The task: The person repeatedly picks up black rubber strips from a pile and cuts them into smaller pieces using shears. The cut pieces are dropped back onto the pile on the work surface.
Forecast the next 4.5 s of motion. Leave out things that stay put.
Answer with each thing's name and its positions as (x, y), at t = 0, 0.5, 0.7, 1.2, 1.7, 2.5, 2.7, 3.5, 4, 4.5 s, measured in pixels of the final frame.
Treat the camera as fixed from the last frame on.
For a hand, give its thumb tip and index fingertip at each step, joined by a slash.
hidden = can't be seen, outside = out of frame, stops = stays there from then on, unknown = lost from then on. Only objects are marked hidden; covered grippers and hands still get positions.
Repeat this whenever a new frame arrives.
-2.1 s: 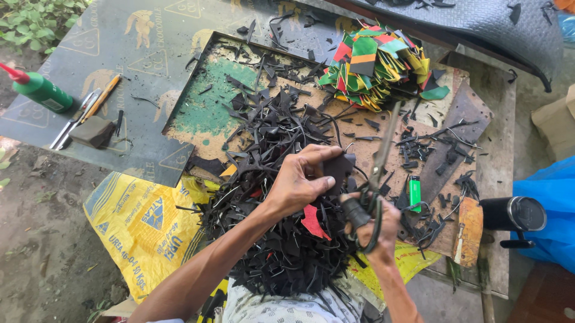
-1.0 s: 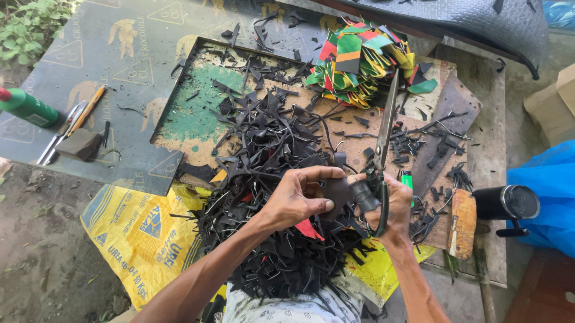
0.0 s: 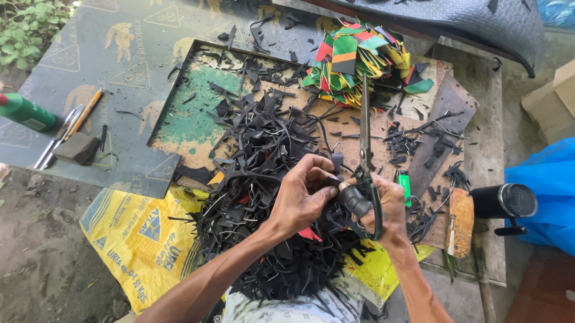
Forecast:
large black-handled shears: (366, 166) (391, 160) (386, 160) (370, 177) (349, 211) (344, 210) stops
angular black rubber piece: (331, 180) (337, 179) (333, 177) (332, 169) (319, 125) (335, 143) (334, 144) (335, 150) (336, 153) (336, 155)
left hand: (335, 190)/(333, 171) (336, 185)/(329, 175) (330, 175)/(333, 163) (330, 180)/(333, 154) (318, 140)/(318, 105) (333, 160)/(336, 123) (332, 161)/(335, 124) (333, 165)/(336, 128) (335, 170)/(338, 132) (337, 170)/(340, 134)
right hand: (344, 192)/(346, 186) (355, 180)/(354, 182) (362, 179)/(355, 180) (335, 193)/(336, 196) (325, 232)/(327, 223) (318, 233)/(329, 221) (318, 232)/(330, 225) (326, 231)/(330, 231) (331, 236)/(330, 233) (331, 234)/(336, 244)

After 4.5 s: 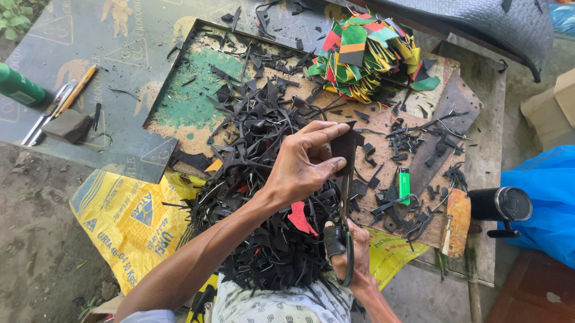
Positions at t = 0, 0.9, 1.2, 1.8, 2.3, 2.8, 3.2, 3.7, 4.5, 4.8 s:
large black-handled shears: (344, 208) (346, 209) (347, 209) (346, 210) (349, 204) (364, 206) (364, 215) (365, 215) (360, 205) (351, 212)
angular black rubber piece: (343, 148) (346, 166) (346, 165) (345, 166) (348, 170) (335, 157) hidden hidden hidden hidden
left hand: (342, 163)/(349, 126) (344, 181)/(353, 146) (345, 181)/(353, 145) (345, 183)/(353, 147) (346, 186)/(353, 154) (335, 166)/(330, 115) (312, 150)/(321, 130) (322, 158)/(318, 148) (317, 151)/(315, 131) (319, 149)/(315, 127)
right hand: (329, 228)/(334, 237) (328, 225)/(330, 226) (333, 227)/(330, 225) (332, 224)/(331, 234) (332, 223)/(330, 224) (348, 216)/(345, 229) (349, 228)/(351, 245) (349, 229)/(349, 242) (343, 227)/(339, 222) (334, 232)/(332, 230)

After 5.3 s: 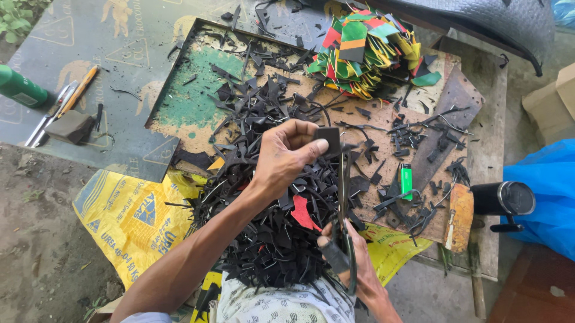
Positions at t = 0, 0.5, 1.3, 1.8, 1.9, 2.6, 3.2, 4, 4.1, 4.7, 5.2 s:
large black-handled shears: (342, 217) (342, 214) (349, 207) (341, 212) (340, 214) (343, 209) (345, 209) (348, 210) (348, 211) stops
small squarish black rubber piece: (327, 141) (333, 156) (326, 147) (325, 142) (327, 138) (335, 146) (337, 146) (341, 149) (341, 149) (345, 154) (350, 168)
left hand: (324, 145)/(321, 134) (330, 158)/(327, 148) (319, 149)/(316, 131) (325, 148)/(324, 130) (327, 145)/(327, 124) (339, 156)/(337, 133) (341, 158)/(340, 134) (343, 158)/(341, 134) (344, 159)/(343, 135) (348, 164)/(348, 140) (352, 178)/(355, 156)
right hand: (319, 238)/(327, 235) (321, 230)/(327, 233) (331, 223)/(334, 234) (319, 231)/(323, 230) (315, 236)/(322, 229) (316, 230)/(327, 222) (324, 226)/(332, 228) (334, 230)/(333, 231) (335, 229)/(333, 233) stops

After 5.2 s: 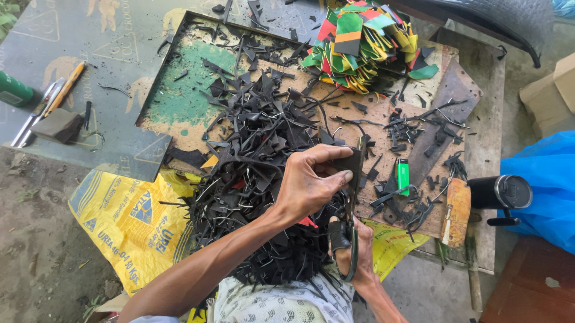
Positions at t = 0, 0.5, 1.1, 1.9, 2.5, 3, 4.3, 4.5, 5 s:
large black-handled shears: (349, 210) (351, 202) (345, 204) (340, 208) (339, 206) (339, 207) (359, 210) (358, 211) (365, 213)
small squarish black rubber piece: (348, 164) (331, 144) (330, 139) (329, 142) (334, 147) (330, 146) (318, 153) (320, 148) hidden
left hand: (349, 174)/(352, 152) (325, 147)/(317, 137) (325, 145)/(319, 125) (324, 142)/(321, 125) (333, 150)/(331, 132) (329, 144)/(325, 130) (311, 163)/(321, 134) (317, 153)/(323, 126) (325, 73)/(325, 47)
right hand: (334, 222)/(333, 229) (333, 217)/(334, 230) (328, 223)/(330, 229) (320, 225)/(324, 226) (317, 223)/(322, 223) (319, 223)/(322, 224) (343, 226)/(340, 227) (340, 226)/(338, 228) (348, 227)/(344, 228)

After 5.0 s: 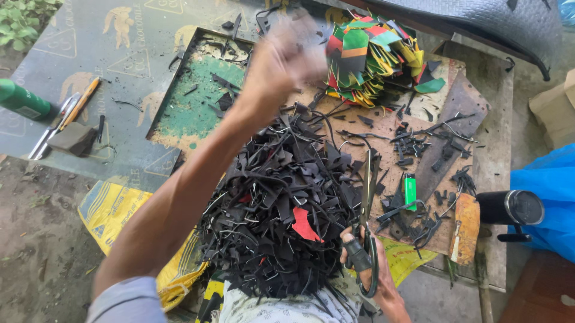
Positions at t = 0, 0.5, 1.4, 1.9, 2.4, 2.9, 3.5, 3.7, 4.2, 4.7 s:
large black-handled shears: (366, 222) (395, 223) (371, 207) (390, 215) (373, 213) (371, 199) (363, 176) (358, 178) (357, 190) (351, 187)
heap of black rubber scraps: (276, 205) (276, 205) (276, 205) (276, 205) (277, 197) (266, 196) (263, 194) (253, 200) stops
long triangular black rubber piece: hidden hidden hidden hidden hidden hidden hidden hidden (276, 176) (278, 150)
left hand: (325, 84)/(326, 58) (347, 164)/(355, 161) (319, 163)/(320, 143) (253, 183)/(260, 166) (267, 211)/(285, 166) (254, 186)/(238, 150) (247, 238)/(254, 210) (241, 207)/(242, 196) (269, 174)/(267, 166) (261, 172)/(268, 141)
right hand: (349, 236)/(345, 237) (379, 235)/(368, 237) (354, 223)/(344, 224) (377, 227)/(363, 228) (361, 225)/(352, 232) (356, 218)/(350, 224) (356, 193)/(346, 200) (362, 201)/(341, 200) (344, 205)/(338, 212) (333, 206)/(324, 208)

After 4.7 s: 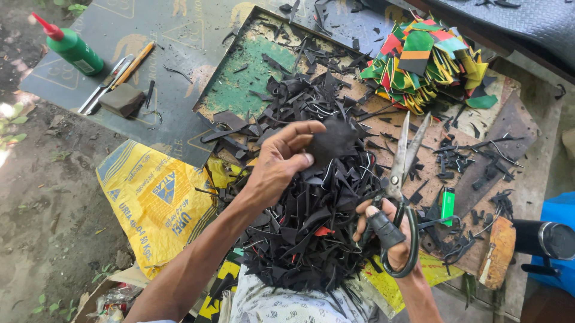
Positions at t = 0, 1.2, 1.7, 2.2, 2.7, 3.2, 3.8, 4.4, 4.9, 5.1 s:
large black-handled shears: (395, 193) (463, 173) (454, 181) (410, 196) (402, 200) (411, 202) (492, 175) (445, 197) (428, 198) (444, 206)
long triangular black rubber piece: (331, 144) (375, 189) (377, 184) (357, 164) (360, 171) (359, 171) (371, 205) (373, 178) (376, 183) (346, 201)
left hand: (310, 162)/(322, 132) (342, 215)/(342, 211) (373, 214)/(378, 170) (361, 162)/(367, 157) (364, 144)/(365, 138) (358, 138)/(356, 131) (347, 223)/(358, 192) (369, 212)/(387, 161) (366, 201)/(382, 159) (349, 190)/(378, 179)
right hand: (374, 209)/(361, 210) (399, 183)/(415, 176) (393, 184)/(398, 181) (364, 208)/(367, 199) (357, 217)/(361, 210) (372, 222)/(373, 212) (436, 194)/(442, 177) (399, 202)/(398, 199) (379, 218)/(387, 211) (396, 224)/(402, 217)

